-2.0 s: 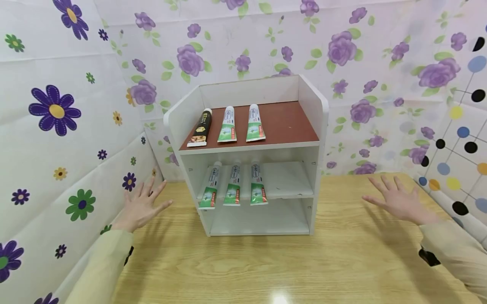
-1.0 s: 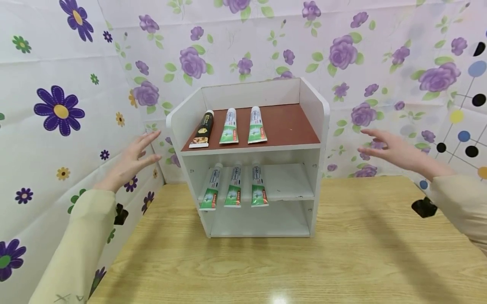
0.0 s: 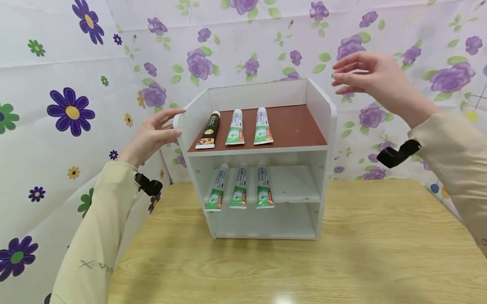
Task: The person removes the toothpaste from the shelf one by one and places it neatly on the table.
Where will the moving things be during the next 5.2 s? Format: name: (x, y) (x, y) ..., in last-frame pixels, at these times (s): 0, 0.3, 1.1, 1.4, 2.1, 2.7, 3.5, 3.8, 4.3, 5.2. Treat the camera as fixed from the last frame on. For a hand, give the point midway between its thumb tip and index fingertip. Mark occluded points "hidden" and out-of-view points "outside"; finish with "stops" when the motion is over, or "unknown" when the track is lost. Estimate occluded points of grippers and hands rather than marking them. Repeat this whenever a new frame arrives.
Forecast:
green and white toothpaste tube: (263, 127) (263, 127) (263, 127) (263, 127) (261, 127) (260, 126) (267, 102) (282, 92) (322, 81) (356, 120)
right hand: (330, 78) (304, 81) (264, 115) (261, 121) (256, 127) (256, 126) (264, 103) (279, 92) (321, 81) (355, 120)

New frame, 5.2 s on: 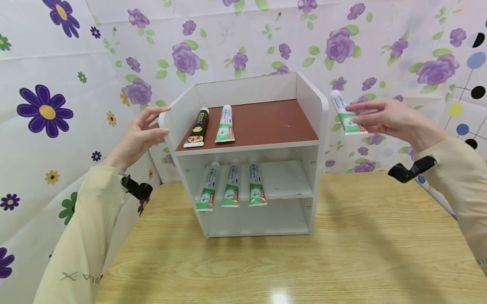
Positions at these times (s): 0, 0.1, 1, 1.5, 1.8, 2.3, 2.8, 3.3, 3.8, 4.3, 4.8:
green and white toothpaste tube: (346, 114) (347, 121) (344, 176) (341, 191) (339, 195) (339, 198) (340, 198) (339, 200) (333, 203) stops
right hand: (345, 114) (345, 120) (342, 175) (338, 191) (337, 195) (336, 199) (335, 201) (336, 203) (337, 199) (333, 174) (336, 143)

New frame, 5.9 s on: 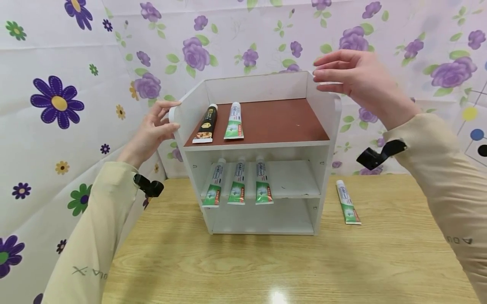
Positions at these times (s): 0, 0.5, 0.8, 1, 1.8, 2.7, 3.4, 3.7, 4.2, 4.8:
green and white toothpaste tube: (234, 122) (234, 122) (234, 122) (234, 122) (234, 122) (232, 122) (238, 122) (241, 118) (248, 106) (281, 84)
right hand: (312, 74) (264, 95) (251, 107) (246, 112) (232, 120) (228, 124) (234, 123) (238, 120) (246, 109) (276, 86)

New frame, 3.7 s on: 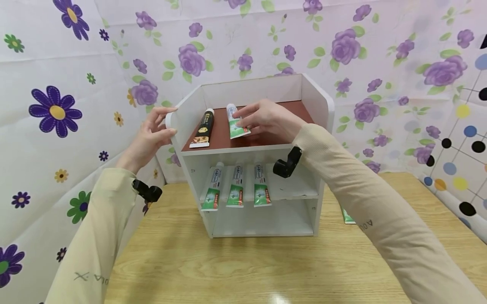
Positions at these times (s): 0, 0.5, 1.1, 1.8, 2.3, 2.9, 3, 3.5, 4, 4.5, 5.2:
green and white toothpaste tube: (237, 122) (243, 110) (274, 88) (320, 79) (357, 96) (371, 150) (371, 156) (369, 181) (364, 196) (362, 200) (360, 200)
right hand: (234, 123) (241, 112) (269, 89) (318, 79) (357, 98) (368, 150) (367, 156) (364, 181) (359, 195) (357, 200) (354, 203)

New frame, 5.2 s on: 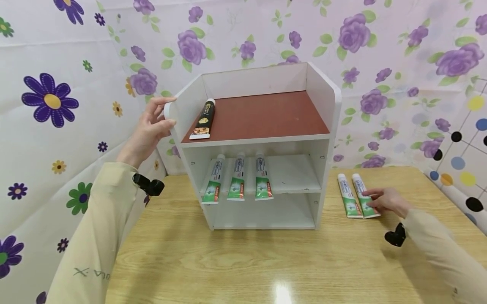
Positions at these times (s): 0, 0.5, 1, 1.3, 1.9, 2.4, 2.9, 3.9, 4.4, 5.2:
right hand: (358, 198) (359, 198) (363, 189) (367, 164) (353, 111) (343, 70) (293, 60) (219, 112) (205, 119) (194, 125)

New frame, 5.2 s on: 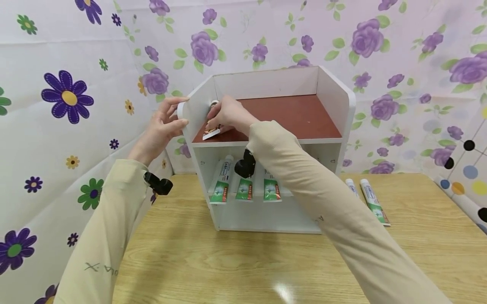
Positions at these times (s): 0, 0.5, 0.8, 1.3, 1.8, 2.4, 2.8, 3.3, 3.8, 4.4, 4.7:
black toothpaste tube: (212, 119) (219, 118) (224, 117) (240, 102) (269, 84) (321, 68) (349, 69) (373, 88) (375, 120) (384, 154) (390, 168)
right hand: (206, 125) (214, 121) (220, 118) (236, 110) (265, 91) (319, 73) (349, 74) (373, 94) (373, 124) (383, 158) (387, 171)

